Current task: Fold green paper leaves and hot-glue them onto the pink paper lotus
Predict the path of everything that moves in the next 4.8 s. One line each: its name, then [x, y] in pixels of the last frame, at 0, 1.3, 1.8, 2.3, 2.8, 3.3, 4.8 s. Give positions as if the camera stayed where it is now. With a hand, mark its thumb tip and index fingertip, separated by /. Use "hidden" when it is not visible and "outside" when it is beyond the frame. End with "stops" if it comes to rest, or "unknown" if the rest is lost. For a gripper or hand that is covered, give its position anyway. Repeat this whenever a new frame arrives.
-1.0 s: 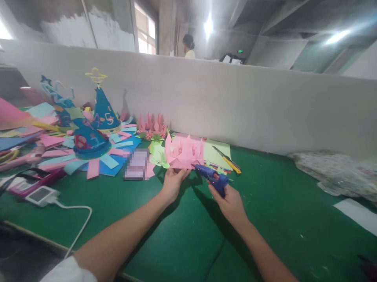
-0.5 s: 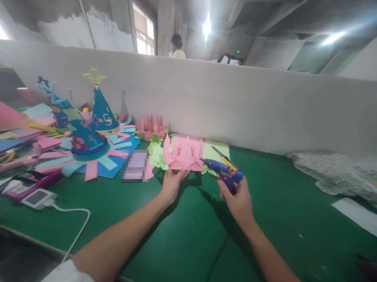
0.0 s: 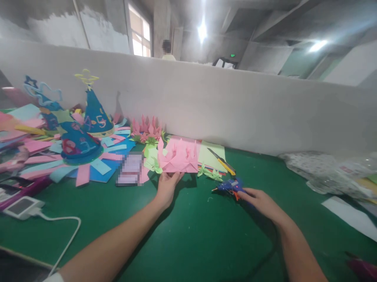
folded green paper leaf: [216, 176] [216, 166] [186, 164] [181, 162] stops
left hand: [180, 171]/[175, 168] [181, 172]/[177, 171] [186, 174]/[185, 169] [186, 174]/[186, 169] [185, 173]/[185, 178] [183, 171]/[185, 180] [183, 170]/[186, 174]
right hand: [237, 191]/[236, 197] [218, 165]/[221, 169] [187, 163]/[189, 170] [185, 162]/[186, 168] [185, 163]/[185, 168] [183, 161]/[184, 167] [186, 172]/[182, 170]

